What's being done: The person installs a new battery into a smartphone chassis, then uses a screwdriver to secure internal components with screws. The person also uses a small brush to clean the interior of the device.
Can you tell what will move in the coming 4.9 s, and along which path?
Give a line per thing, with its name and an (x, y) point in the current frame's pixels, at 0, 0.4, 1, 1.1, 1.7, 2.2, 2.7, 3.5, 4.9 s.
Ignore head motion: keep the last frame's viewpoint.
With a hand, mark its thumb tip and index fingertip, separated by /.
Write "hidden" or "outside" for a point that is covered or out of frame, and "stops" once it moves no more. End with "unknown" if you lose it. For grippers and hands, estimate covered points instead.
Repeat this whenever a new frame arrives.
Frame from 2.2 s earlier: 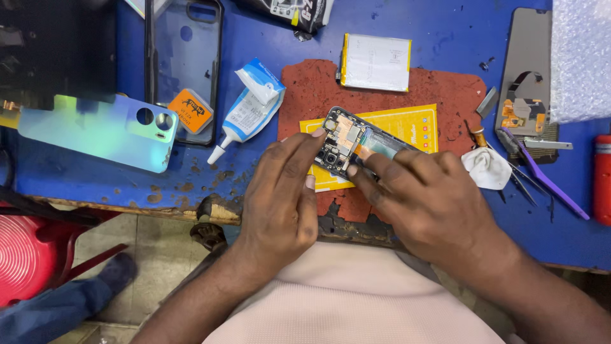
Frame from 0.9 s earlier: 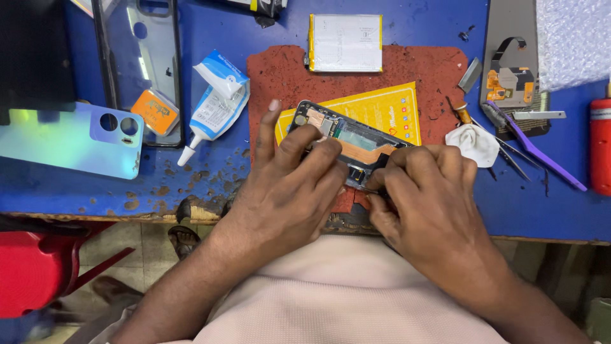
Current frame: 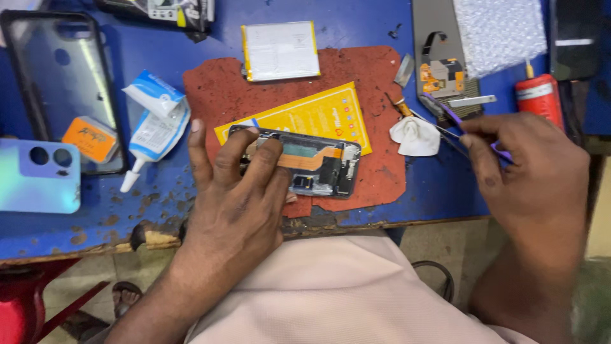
open smartphone chassis: (296, 162) (292, 157) (289, 156) (289, 157) (287, 157) (281, 159) (284, 159) (279, 160) (218, 214)
white phone battery: (280, 51) (280, 51) (280, 51) (280, 51) (280, 51) (280, 51) (280, 51) (280, 51) (303, 192)
metal tweezers: (456, 139) (416, 175) (360, 225) (358, 223) (384, 214) (402, 223) (469, 201) (369, 97) (372, 123)
left hand: (277, 192)/(279, 174) (293, 200)/(297, 182) (303, 197)/(304, 187) (302, 200)/(303, 188) (301, 199)/(302, 191) (311, 203)/(325, 172) (307, 201)/(323, 183) (271, 204)/(274, 184) (244, 243)/(251, 240)
right hand: (458, 139)/(468, 119) (495, 135)/(496, 134) (341, 218)/(348, 220) (339, 220)/(342, 219) (355, 199)/(356, 200) (373, 204)/(374, 205) (428, 185)/(448, 188) (381, 121)/(372, 97) (314, 196)/(322, 195)

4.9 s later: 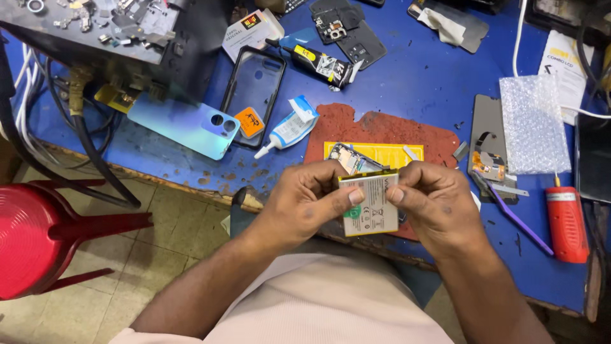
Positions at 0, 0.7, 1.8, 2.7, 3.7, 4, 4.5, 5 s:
open smartphone chassis: (355, 161) (355, 161) (374, 177) (378, 168) (377, 165) (376, 165) (370, 165) (369, 164)
white phone battery: (369, 204) (363, 204) (448, 185) (384, 184) (383, 181) (381, 181) stops
left hand: (358, 194)/(356, 198) (354, 209)/(358, 213) (366, 217)/(374, 190) (357, 217)/(368, 197) (358, 213)/(367, 196) (332, 202)/(345, 188) (349, 207)/(366, 188) (357, 208)/(373, 183)
right hand: (395, 192)/(399, 195) (388, 214)/(395, 225) (467, 190)/(488, 188) (388, 197)/(393, 188) (392, 209)/(385, 183) (382, 203)/(387, 185) (382, 197)/(389, 187) (384, 195)/(392, 176)

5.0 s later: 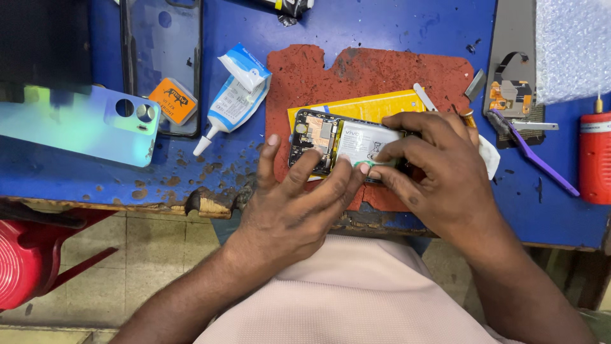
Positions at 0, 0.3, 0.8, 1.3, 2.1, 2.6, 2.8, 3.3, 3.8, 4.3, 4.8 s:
open smartphone chassis: (351, 147) (349, 147) (350, 144) (355, 144) (362, 144) (366, 146) (370, 150) (371, 141) (363, 146) (362, 146) (359, 143)
white phone battery: (367, 148) (366, 150) (367, 147) (373, 148) (380, 148) (381, 148) (381, 152) (379, 139) (377, 144) (373, 146) (373, 142)
yellow printed card: (365, 108) (365, 108) (365, 108) (365, 108) (365, 108) (365, 108) (365, 108) (362, 104) (354, 109) (346, 104) (346, 104)
left hand: (342, 200)/(360, 166) (349, 202)/(358, 163) (356, 184)/(356, 162) (355, 181)/(348, 165) (358, 170)/(348, 150) (352, 160)/(368, 130) (351, 167)/(369, 128) (297, 159)/(289, 114) (318, 191)/(309, 113) stops
right hand: (377, 177)/(385, 152) (389, 178)/(409, 149) (380, 189)/(391, 163) (373, 184)/(391, 164) (387, 184)/(413, 161) (381, 172)/(399, 130) (374, 192)/(390, 139) (389, 177)/(390, 127) (389, 183)/(386, 126) (359, 194)/(346, 137) (353, 196)/(342, 137)

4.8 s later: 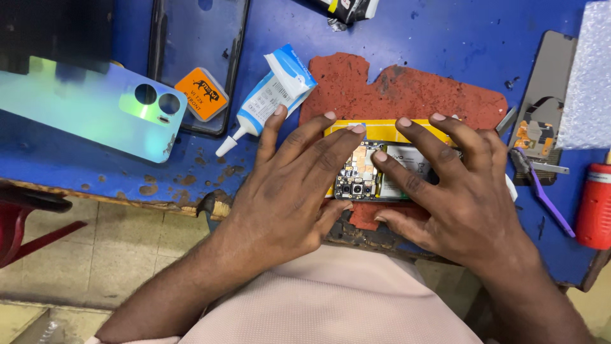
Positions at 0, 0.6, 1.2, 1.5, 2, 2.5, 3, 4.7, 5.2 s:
open smartphone chassis: (395, 172) (402, 173) (396, 169) (386, 170) (388, 170) (390, 170) (388, 168) (408, 181) (398, 172)
white phone battery: (406, 172) (413, 175) (399, 171) (386, 177) (393, 173) (392, 174) (391, 172) (423, 174) (423, 174)
left hand: (344, 208)/(354, 132) (344, 211)/(356, 135) (348, 209)/(358, 129) (344, 209)/(358, 132) (345, 209)/(354, 130) (345, 207)/(357, 131) (344, 205)/(357, 128) (360, 208)/(358, 125) (355, 200)/(352, 118)
right hand: (375, 221)/(377, 162) (383, 223)/(396, 158) (391, 172)/(394, 149) (383, 167)/(388, 148) (406, 158)/(401, 148) (397, 179)/(379, 156) (396, 178)/(381, 154) unknown

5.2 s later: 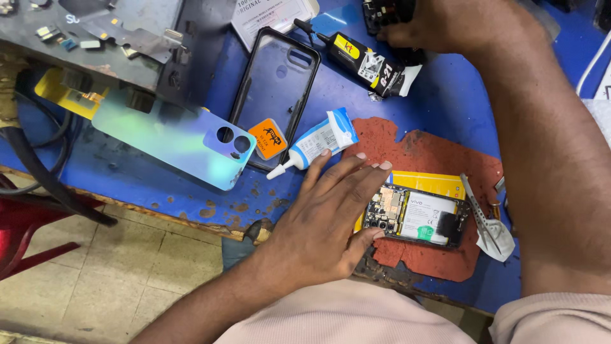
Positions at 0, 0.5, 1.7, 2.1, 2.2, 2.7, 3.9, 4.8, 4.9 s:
black motherboard cover plate: hidden (444, 35) (386, 211) (384, 211) (384, 211) (382, 211) (388, 210) stops
left hand: (376, 237)/(383, 169) (376, 234)/(380, 173) (365, 242)/(378, 183) (363, 239)/(378, 181) (364, 239)/(378, 178) (365, 234)/(379, 174) (367, 236)/(387, 200) (369, 236)/(383, 207) (368, 235)/(383, 207)

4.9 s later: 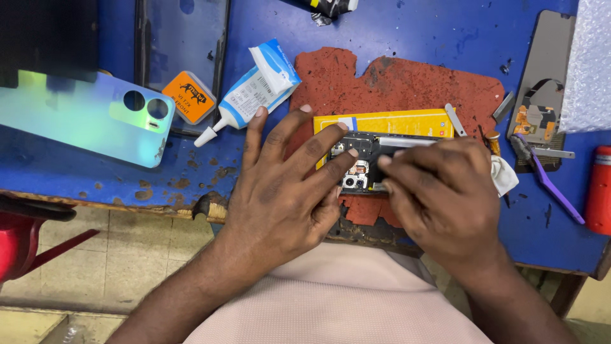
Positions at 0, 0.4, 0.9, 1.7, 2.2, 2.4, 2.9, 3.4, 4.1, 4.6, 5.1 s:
open smartphone chassis: (393, 163) (383, 161) (375, 161) (389, 163) stops
gold screwdriver: (494, 144) (494, 144) (494, 144) (494, 144) (494, 144) (494, 144) (494, 144) (494, 144) (494, 144) (541, 136) (566, 124)
small white cloth: (503, 176) (503, 176) (503, 176) (503, 176) (503, 176) (503, 176) (503, 176) (503, 176) (503, 176) (504, 163) (502, 150)
right hand: (386, 182)/(384, 162) (375, 175)/(368, 140) (376, 171)/(358, 140) (399, 184)/(383, 168) (378, 211)/(372, 193) (375, 214)/(375, 195) (367, 216)/(357, 198) (362, 214)/(358, 197) (462, 184)/(461, 176) (532, 150)/(541, 135) (602, 156)/(564, 139)

